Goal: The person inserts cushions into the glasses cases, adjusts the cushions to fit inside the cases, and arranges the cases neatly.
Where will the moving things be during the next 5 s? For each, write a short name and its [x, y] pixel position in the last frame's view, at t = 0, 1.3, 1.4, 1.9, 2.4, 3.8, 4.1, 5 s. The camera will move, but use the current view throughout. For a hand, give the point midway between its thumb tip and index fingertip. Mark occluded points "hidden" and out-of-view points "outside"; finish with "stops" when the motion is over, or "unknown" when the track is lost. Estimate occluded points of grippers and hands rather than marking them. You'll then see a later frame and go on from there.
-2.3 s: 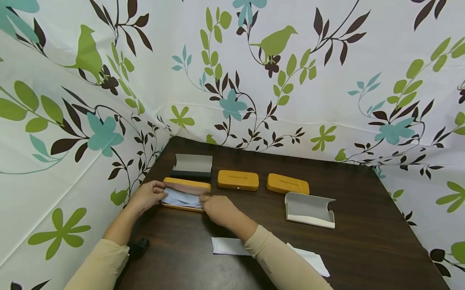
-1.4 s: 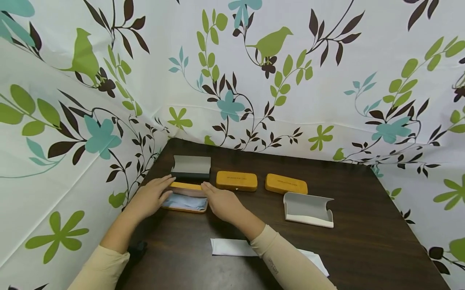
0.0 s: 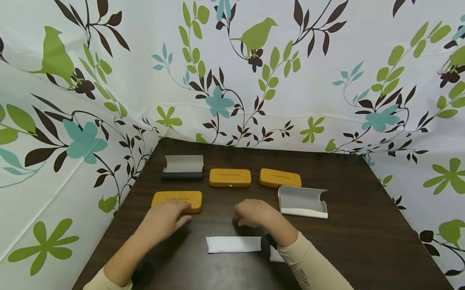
narrow folded white cloth: [234, 244] [231, 238] [230, 237] [231, 223] [234, 218] [273, 197] [286, 197] [302, 203]
left hand: [185, 214] [211, 242] [210, 242] [209, 229] [212, 222] [254, 199] [268, 199] [274, 197]
right hand: [235, 227] [252, 246] [251, 245] [253, 232] [256, 225] [291, 202] [303, 200] [325, 201]

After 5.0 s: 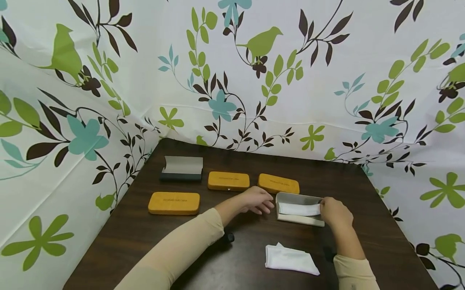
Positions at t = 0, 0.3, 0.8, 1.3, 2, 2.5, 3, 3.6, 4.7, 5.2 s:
wide folded white cloth: [291, 259] [291, 259] [291, 259] [291, 259] [291, 259] [291, 259] [281, 254] [279, 248] [276, 240] [264, 231]
left hand: [272, 202] [263, 199] [258, 203] [256, 203] [254, 198] [259, 227] [271, 255] [263, 245] [254, 239] [245, 230]
right hand: [322, 208] [320, 209] [317, 215] [319, 208] [302, 223] [299, 240] [304, 261] [301, 258] [295, 249] [284, 238]

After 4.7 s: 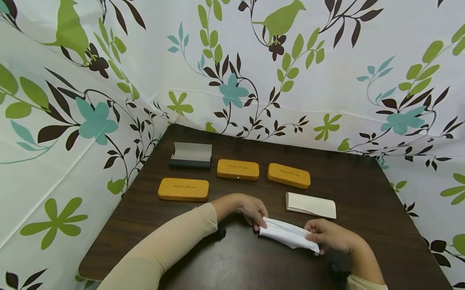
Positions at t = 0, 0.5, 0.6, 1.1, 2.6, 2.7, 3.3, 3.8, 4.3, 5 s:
wide folded white cloth: [289, 234] [278, 224] [275, 223] [270, 220] [260, 196] [257, 205] [249, 221] [249, 220] [248, 220] [247, 224]
left hand: [264, 231] [255, 221] [253, 219] [250, 216] [238, 197] [235, 206] [229, 209] [233, 221] [228, 218] [223, 219]
right hand: [306, 242] [295, 231] [293, 230] [288, 228] [278, 209] [276, 216] [271, 220] [265, 225] stops

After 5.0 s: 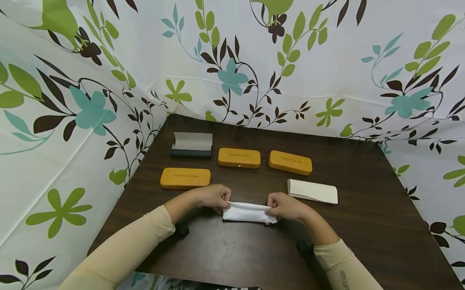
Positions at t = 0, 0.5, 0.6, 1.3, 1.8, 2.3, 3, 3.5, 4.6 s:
wide folded white cloth: [248, 213] [243, 205] [241, 201] [220, 167] [201, 152] [196, 135] [192, 144] stops
left hand: [225, 208] [225, 198] [223, 194] [200, 161] [184, 145] [179, 131] [172, 139] [174, 141] [181, 141]
right hand: [267, 215] [258, 206] [255, 202] [234, 165] [218, 149] [210, 134] [206, 141] [202, 144] [198, 141]

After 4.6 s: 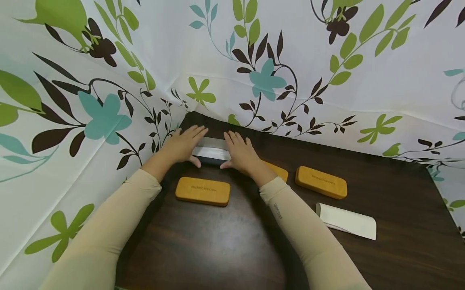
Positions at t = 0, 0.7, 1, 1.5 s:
right hand: [219, 149] [222, 152] [222, 158] unknown

